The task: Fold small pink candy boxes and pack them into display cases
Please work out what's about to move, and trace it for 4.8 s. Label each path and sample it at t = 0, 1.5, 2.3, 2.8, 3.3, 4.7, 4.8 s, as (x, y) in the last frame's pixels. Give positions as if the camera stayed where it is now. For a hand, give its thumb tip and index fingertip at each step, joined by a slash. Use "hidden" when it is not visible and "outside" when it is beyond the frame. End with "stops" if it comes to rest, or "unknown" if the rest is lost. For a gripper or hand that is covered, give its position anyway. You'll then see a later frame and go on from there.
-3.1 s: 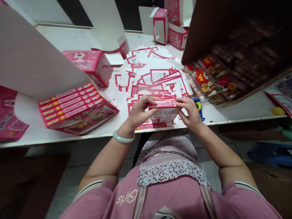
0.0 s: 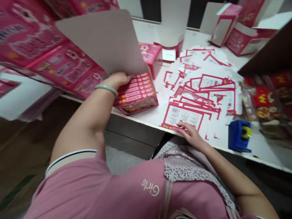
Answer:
small pink candy box: (182, 119) (206, 103) (189, 120) (191, 119) (220, 95) (234, 82) (231, 81)
clear tray of gummy candy: hidden hidden hidden hidden (287, 117) (286, 104) outside
left hand: (140, 73)/(132, 76) (192, 111)/(199, 105) (187, 112)/(188, 111) (195, 108)/(195, 104) (220, 100)/(215, 87) (212, 100)/(230, 73) (211, 100)/(235, 75)
right hand: (181, 130)/(177, 126) (216, 105)/(216, 106) (201, 128)/(203, 118) (206, 114)/(208, 114) (217, 100)/(213, 91) outside outside

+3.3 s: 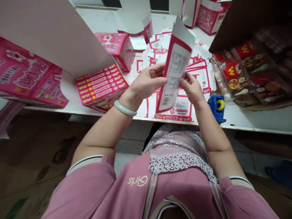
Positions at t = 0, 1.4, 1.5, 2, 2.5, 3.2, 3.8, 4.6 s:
small pink candy box: (174, 70) (186, 54) (182, 54) (174, 77) (178, 84) (184, 97) (180, 106) (199, 100)
clear tray of gummy candy: (231, 78) (245, 72) (251, 67) (218, 92) (208, 92) (186, 90) hidden hidden
left hand: (175, 75)/(174, 65) (176, 78)/(181, 46) (176, 80)/(184, 47) (175, 92)/(187, 77) unknown
right hand: (180, 77)/(178, 71) (253, 74)/(257, 67) (263, 71)/(269, 58) (228, 89)/(231, 78) (214, 95)/(225, 81) (200, 95)/(202, 88) (194, 110)/(190, 105) (224, 116)/(220, 117)

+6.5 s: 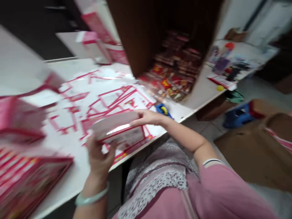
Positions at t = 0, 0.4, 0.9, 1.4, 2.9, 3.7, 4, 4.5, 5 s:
small pink candy box: (121, 131) hidden hidden hidden hidden outside outside outside outside
left hand: (119, 142)/(96, 132) (95, 149)/(88, 142) (99, 148)/(97, 146) (109, 145)/(99, 144) (110, 135)/(109, 128) outside outside unknown
right hand: (127, 125)/(125, 121) (127, 124)/(125, 121) (125, 131)/(125, 131) (146, 127)/(140, 117) (142, 121)/(144, 107) (83, 164)/(64, 171) (110, 147)/(100, 151) (119, 143)/(114, 145) (145, 137)/(143, 126)

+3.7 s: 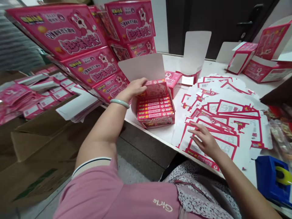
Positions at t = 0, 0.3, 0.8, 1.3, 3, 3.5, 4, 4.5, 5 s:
small pink candy box: (153, 89) (155, 87) (157, 90) (160, 94) stops
small pink candy box: (210, 145) (210, 145) (210, 145) (210, 145) (218, 134) (230, 135) (218, 99) (219, 119) (209, 121)
right hand: (193, 136)/(188, 131) (208, 143)/(203, 139) (214, 146)/(210, 143) (226, 162)/(234, 151) (244, 141)/(237, 139) (251, 145)/(242, 140) outside (286, 173)/(274, 139) outside

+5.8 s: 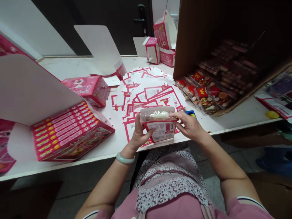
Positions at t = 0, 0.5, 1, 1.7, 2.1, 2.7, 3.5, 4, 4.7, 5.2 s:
small pink candy box: (159, 124) (159, 127) (161, 131) (161, 130) (164, 124) (165, 124) (158, 118) (159, 128) (160, 133) (158, 131)
clear tray of gummy candy: (159, 115) (154, 122) hidden hidden hidden hidden hidden hidden hidden hidden
left hand: (155, 130)/(138, 115) (147, 129)/(147, 120) (151, 134)/(151, 126) (157, 133)/(156, 130) (156, 126)/(150, 122) (159, 127)/(157, 121) (138, 126)/(127, 118) (148, 128)/(150, 124) (153, 134)/(153, 134) (151, 130)/(144, 127)
right hand: (175, 124)/(170, 115) (174, 126)/(170, 115) (174, 128)/(175, 121) (176, 132)/(172, 129) (200, 128)/(200, 128) (191, 135)/(189, 136) (183, 111)/(181, 112) (171, 118)/(169, 116) (172, 132)/(170, 130) (194, 123)/(193, 117)

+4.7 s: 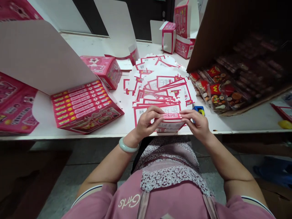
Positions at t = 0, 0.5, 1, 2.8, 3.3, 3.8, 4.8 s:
small pink candy box: (170, 119) (168, 116) (171, 111) (93, 116) (81, 99) (57, 88) (85, 91)
left hand: (163, 119)/(163, 119) (162, 115)/(155, 111) (163, 109)/(159, 105) unknown
right hand: (182, 120)/(180, 118) (203, 117)/(203, 110) (206, 126)/(205, 128) (107, 112)/(112, 110) (103, 96)/(101, 88) (81, 83)/(71, 81) (91, 88)/(81, 90)

